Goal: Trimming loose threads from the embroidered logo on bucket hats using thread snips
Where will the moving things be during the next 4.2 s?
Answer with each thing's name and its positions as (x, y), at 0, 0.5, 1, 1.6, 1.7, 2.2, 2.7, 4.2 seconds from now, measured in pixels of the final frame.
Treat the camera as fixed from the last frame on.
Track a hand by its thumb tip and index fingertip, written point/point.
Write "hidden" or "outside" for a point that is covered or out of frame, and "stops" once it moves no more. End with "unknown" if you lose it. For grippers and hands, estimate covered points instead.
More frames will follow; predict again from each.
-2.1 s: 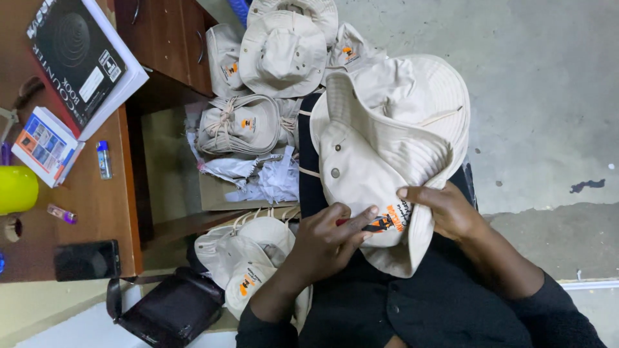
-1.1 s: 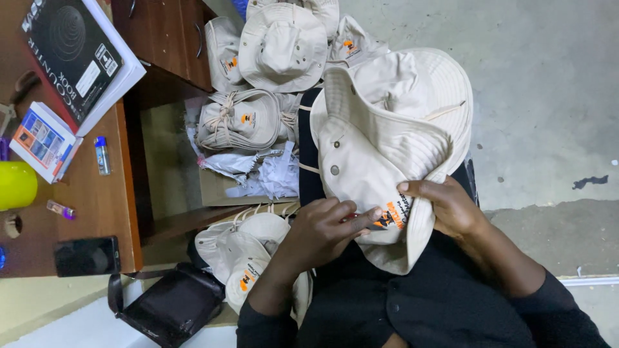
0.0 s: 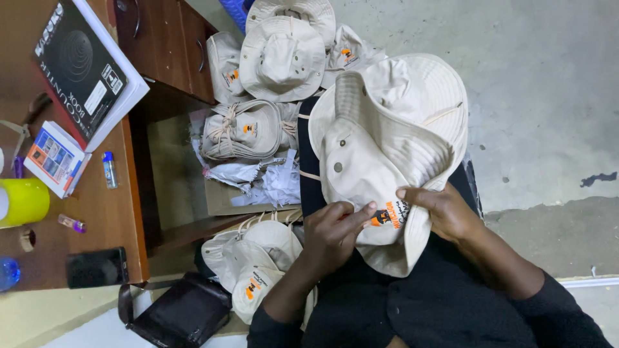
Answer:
beige bucket hat with orange logo: (384, 174) (385, 171) (331, 84) (384, 135) (387, 129) (369, 132) (361, 154) (375, 136)
red and black thread snips: (369, 220) (307, 231) (237, 243) (357, 165) (367, 159) (335, 178) (339, 182) hidden
white embroidery backing paper: hidden hidden (407, 108) (407, 108) (386, 176) (369, 181) (373, 214) (284, 263)
left hand: (368, 219)/(375, 203) (361, 256)/(375, 256) (261, 231)/(290, 227) (364, 167)/(362, 159) (372, 166)/(366, 158) (360, 176)/(354, 178) (370, 185)/(359, 172) (310, 200)/(311, 197)
right hand: (385, 202)/(385, 179) (393, 189)/(391, 173) (386, 171)/(374, 161) (370, 214)/(370, 202) (373, 210)/(373, 203) (388, 179)/(393, 166) (386, 169)/(382, 168) (381, 158)/(377, 152)

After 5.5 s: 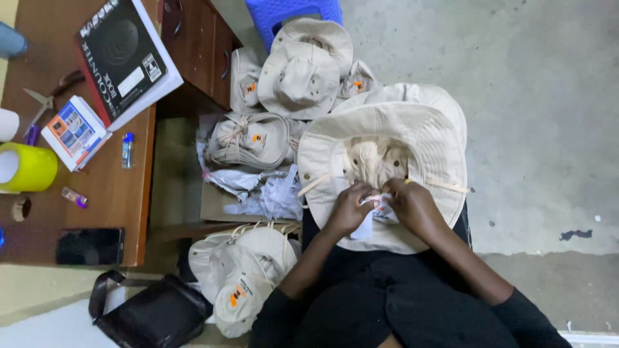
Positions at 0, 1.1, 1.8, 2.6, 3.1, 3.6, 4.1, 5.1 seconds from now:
beige bucket hat with orange logo: (380, 176) (382, 173) (385, 177) (382, 176) (383, 180) (380, 178) (360, 193) (250, 259)
red and black thread snips: hidden (365, 187) (362, 182) (345, 195) (296, 183) (258, 173) hidden hidden
white embroidery backing paper: (363, 224) (368, 217) (379, 214) (362, 220) hidden hidden hidden hidden
left hand: (377, 197)/(375, 190) (383, 195)/(380, 193) (382, 188)/(380, 186) (361, 197)/(363, 191) (235, 184)/(234, 185) (267, 171)/(268, 175) (307, 215)/(302, 201) (283, 282)/(285, 276)
right hand: (387, 198)/(387, 187) (385, 196)/(382, 194) (408, 226)/(406, 232) (376, 189)/(373, 188) (365, 255)/(361, 220) (360, 221)/(362, 208) (350, 223)/(339, 215) (384, 202)/(380, 175)

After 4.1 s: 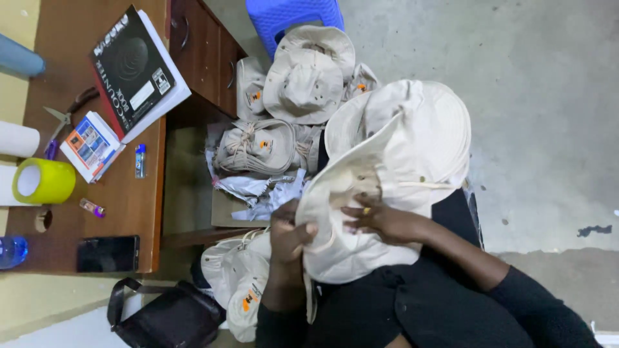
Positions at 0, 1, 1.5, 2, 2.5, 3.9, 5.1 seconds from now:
beige bucket hat with orange logo: (368, 198) (258, 266) (263, 269) stops
beige bucket hat with orange logo: (421, 121) (421, 121) (421, 121) (422, 187) (410, 182) (398, 185) (408, 184)
red and black thread snips: hidden hidden hidden hidden (333, 183) hidden (370, 228)
left hand: (315, 220)/(310, 207) (292, 290)/(293, 284) (337, 193)/(339, 186) (398, 178)/(393, 179) (361, 179)/(360, 180) (370, 178)/(362, 159) (378, 232)/(380, 215)
right hand: (357, 229)/(347, 222) (391, 210)/(387, 182) (399, 203)/(392, 193) (400, 255)/(403, 252) (475, 175)/(475, 170) (400, 225)/(388, 193) (418, 233)/(401, 194)

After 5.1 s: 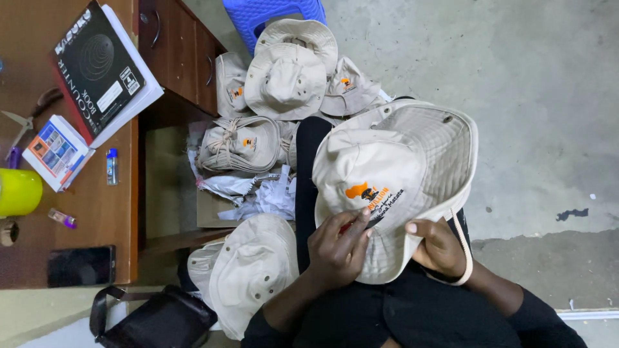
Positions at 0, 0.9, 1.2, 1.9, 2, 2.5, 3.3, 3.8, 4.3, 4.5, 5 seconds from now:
left hand: (366, 227)/(367, 210) (364, 230)/(367, 208) (361, 233)/(364, 212) (365, 230)/(367, 212) (364, 231)/(366, 212) (368, 231)/(372, 210) (364, 229)/(368, 212) (365, 230)/(371, 214) (363, 229)/(368, 209) (362, 228)/(366, 211) (350, 223)/(349, 204)
right hand: (407, 226)/(388, 186) (395, 233)/(384, 197) (409, 224)/(393, 182) (405, 233)/(389, 195) (405, 232)/(388, 196) (404, 236)/(390, 191) (406, 235)/(391, 189) (405, 236)/(390, 191) (403, 235)/(388, 192) (402, 234)/(388, 188) (407, 235)/(392, 193)

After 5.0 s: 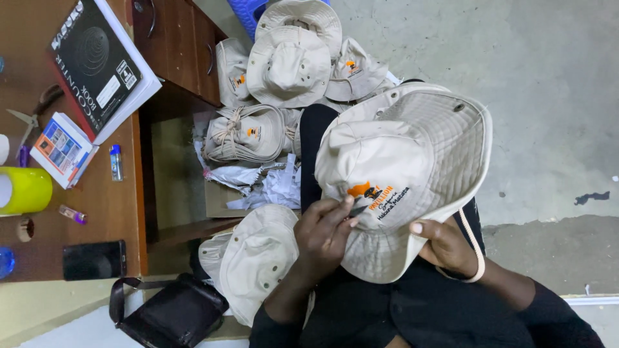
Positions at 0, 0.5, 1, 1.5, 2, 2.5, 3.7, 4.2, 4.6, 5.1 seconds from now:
beige bucket hat with orange logo: (399, 178) (396, 176) (399, 176) (396, 177) (389, 171) (378, 177) (380, 179) (372, 176) (376, 174) (379, 172)
red and black thread snips: (352, 213) (356, 203) (360, 204) (357, 202) (370, 209) (356, 210) (355, 211) (354, 211) (358, 210) (360, 210)
left hand: (352, 215)/(351, 195) (355, 208)/(365, 197) (362, 210)/(365, 195) (357, 208)/(366, 196) (350, 220)/(367, 206) (356, 220)/(363, 202) (360, 225)/(364, 208) (360, 221)/(363, 205) (364, 223)/(367, 202) (368, 223)/(372, 205)
right hand: (414, 226)/(398, 181) (410, 225)/(396, 178) (415, 221)/(398, 177) (406, 224)/(392, 189) (411, 197)/(393, 175) (391, 214)/(380, 202) (405, 197)/(391, 179) (374, 210)/(376, 196) (371, 208)/(381, 205) (370, 205)/(382, 202)

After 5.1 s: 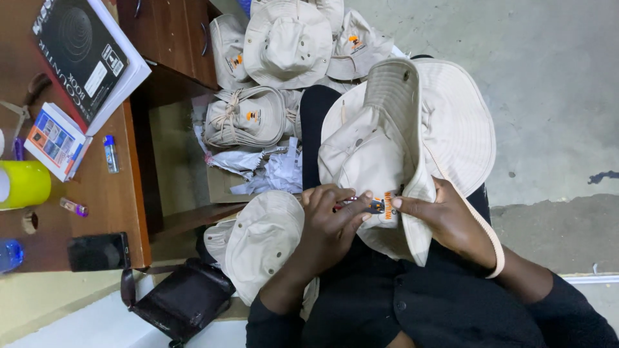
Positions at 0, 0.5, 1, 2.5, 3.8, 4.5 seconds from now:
left hand: (368, 216)/(372, 197) (371, 216)/(373, 196) (359, 207)/(359, 190) (361, 212)/(363, 192) (363, 201)/(365, 191) (362, 214)/(364, 197)
right hand: (370, 201)/(383, 197) (369, 201)/(382, 199) (371, 200)/(384, 198) (390, 194)/(382, 175) (402, 195)/(389, 168) (410, 182)/(393, 167)

